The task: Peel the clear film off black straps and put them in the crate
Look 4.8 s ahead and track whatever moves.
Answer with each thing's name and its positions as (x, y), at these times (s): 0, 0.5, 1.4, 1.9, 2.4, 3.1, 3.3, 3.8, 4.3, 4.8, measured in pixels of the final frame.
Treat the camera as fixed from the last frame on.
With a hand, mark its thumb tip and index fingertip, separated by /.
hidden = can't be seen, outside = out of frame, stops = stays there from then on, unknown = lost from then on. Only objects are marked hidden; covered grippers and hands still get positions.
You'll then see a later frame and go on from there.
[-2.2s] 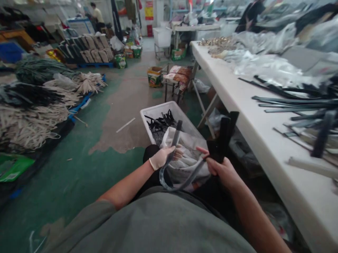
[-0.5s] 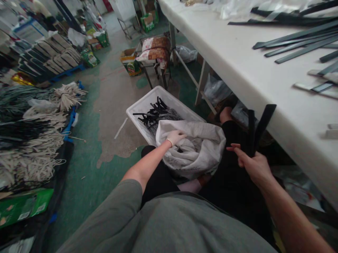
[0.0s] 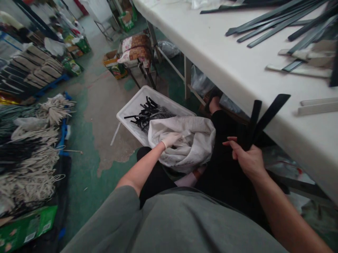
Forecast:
bunch of black straps: (256, 130) (184, 152) (191, 112) (169, 134) (176, 106) (181, 141) (185, 147) (183, 154) (170, 160) (169, 161)
white woven sack: (183, 143) (173, 147) stops
clear film sleeve: (180, 136) (169, 169) (184, 155) (172, 155) (180, 157) (124, 153) (91, 163) (140, 170) stops
black strap: hidden hidden hidden hidden hidden (172, 155) (172, 163) (169, 170) (167, 167) (168, 166)
left hand: (182, 135)/(182, 140) (164, 174)/(171, 175) (179, 172)/(181, 175) (179, 153)/(181, 153) (188, 185)/(188, 181) (64, 140)/(68, 140) (102, 145)/(106, 149) (153, 161)/(158, 162) (155, 161)/(160, 164) (156, 161)/(161, 164)
right hand: (229, 140)/(227, 138) (181, 168)/(180, 171) (182, 139)/(185, 140) (170, 146)/(174, 145) (173, 130)/(177, 130) (175, 155)/(182, 163) (175, 165)/(185, 170) (174, 171)/(181, 173) (174, 168)/(179, 168) (175, 167)/(179, 166)

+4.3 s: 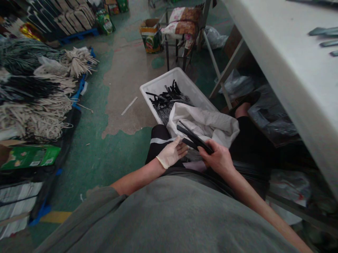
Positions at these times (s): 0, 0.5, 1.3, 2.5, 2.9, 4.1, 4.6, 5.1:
bunch of black straps: (196, 140) (194, 141) (220, 128) (198, 144) (193, 143) (182, 144) (198, 139) (249, 146)
clear film sleeve: (162, 141) (161, 141) (164, 134) (150, 127) (145, 128) (160, 136) (166, 139) (174, 163)
black strap: (191, 145) (191, 145) (195, 152) (181, 146) (180, 146) (183, 152) (181, 150) (174, 163)
left hand: (179, 137)/(182, 141) (179, 137)/(183, 141) (178, 138)/(180, 141) (164, 133)/(164, 135) (165, 135)/(164, 137) (176, 143)/(175, 143) (173, 141)/(178, 142) (149, 112)/(153, 109)
right hand: (199, 147)/(203, 150) (198, 147)/(201, 148) (205, 144)/(206, 141) (191, 155)/(195, 158) (189, 152)/(194, 157) (184, 150)/(185, 150) (190, 151)/(190, 152) (227, 159)/(221, 157)

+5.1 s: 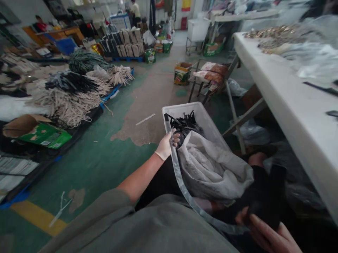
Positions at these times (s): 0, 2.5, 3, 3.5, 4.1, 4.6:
bunch of black straps: (270, 200) (210, 163) (234, 163) (227, 169) (223, 169) (253, 168)
clear film sleeve: hidden hidden hidden hidden (199, 187) (232, 185)
right hand: (245, 206)/(236, 202) (219, 168)/(219, 168) (233, 165)/(232, 164) (232, 176)/(230, 174) (217, 178)/(215, 187) (233, 174)/(233, 179)

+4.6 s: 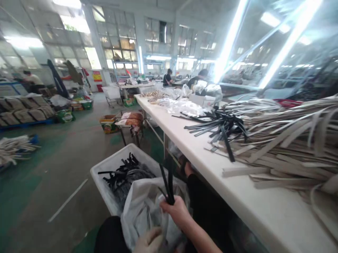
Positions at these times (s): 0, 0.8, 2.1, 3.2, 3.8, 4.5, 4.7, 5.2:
bunch of black straps: (169, 188) (153, 187) (172, 189) (133, 219) (126, 222) (116, 222) (121, 221) (120, 223)
clear film sleeve: (164, 219) (158, 221) (60, 242) outside (75, 246) (82, 243) (88, 243) (96, 237)
black strap: hidden hidden hidden (132, 240) (117, 239) (114, 234) (120, 236) (118, 234)
left hand: (164, 234)/(167, 234) (168, 235)/(167, 229) outside/(4, 209) (123, 235)/(125, 242) (99, 235)/(106, 238) (102, 232)/(110, 233) (107, 232)/(114, 234) (118, 230)/(124, 232)
right hand: (160, 206)/(163, 211) (151, 192)/(154, 196) (163, 190)/(165, 202) (131, 234)/(138, 237) (122, 238)/(136, 245) (115, 236)/(129, 239) (117, 237)/(131, 239) (121, 239)/(134, 245)

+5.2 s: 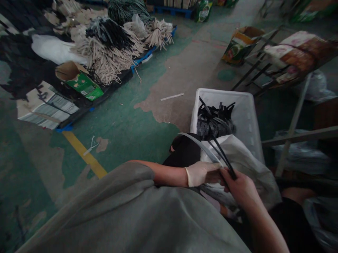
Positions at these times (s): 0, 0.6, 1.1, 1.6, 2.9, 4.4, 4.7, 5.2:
bunch of black straps: (225, 160) (221, 179) (303, 222) outside hidden (310, 245) (306, 225) (289, 206)
white woven sack: (240, 167) (240, 167) (240, 167) (240, 167) (240, 167) (228, 176) (242, 178) (242, 178)
clear film sleeve: (201, 145) (204, 150) (205, 187) (245, 226) (250, 133) hidden hidden hidden
black strap: (217, 162) (213, 158) (205, 187) (245, 226) (250, 133) hidden hidden hidden
clear film sleeve: hidden hidden hidden hidden hidden hidden (298, 180) (260, 212)
left hand: (218, 160)/(221, 166) (217, 166)/(226, 171) (196, 124)/(202, 124) (253, 208)/(249, 211) (258, 125)/(256, 126) (256, 149)/(251, 153) (282, 191)/(273, 188) (252, 220)/(249, 211)
right hand: (222, 171)/(224, 182) (226, 178)/(219, 170) (261, 228)/(249, 226) outside/(301, 187) unknown

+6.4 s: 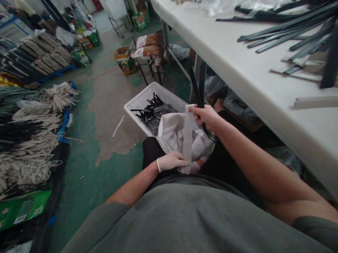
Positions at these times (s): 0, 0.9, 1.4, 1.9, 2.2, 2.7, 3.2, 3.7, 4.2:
bunch of black straps: (200, 91) (187, 123) (180, 126) (192, 129) (176, 129) (178, 125) (188, 139) (179, 135) (180, 132)
clear film sleeve: (188, 139) (163, 135) (165, 138) (163, 139) (169, 144) (166, 142) (160, 134) (167, 137) (156, 131)
left hand: (191, 165)/(190, 167) (180, 142)/(182, 138) (182, 143)/(182, 147) (180, 143)/(180, 148) (185, 152)/(187, 152) (180, 145)/(181, 149) (165, 131)/(168, 133) (175, 137)/(178, 141) (168, 132)/(173, 135)
right hand: (187, 108)/(191, 113) (182, 135)/(181, 130) (179, 137)/(177, 136) (188, 139)/(186, 145) (176, 138)/(176, 142) (178, 133)/(178, 138) (187, 150)/(190, 158) (182, 148)/(185, 155) (183, 144)/(190, 152)

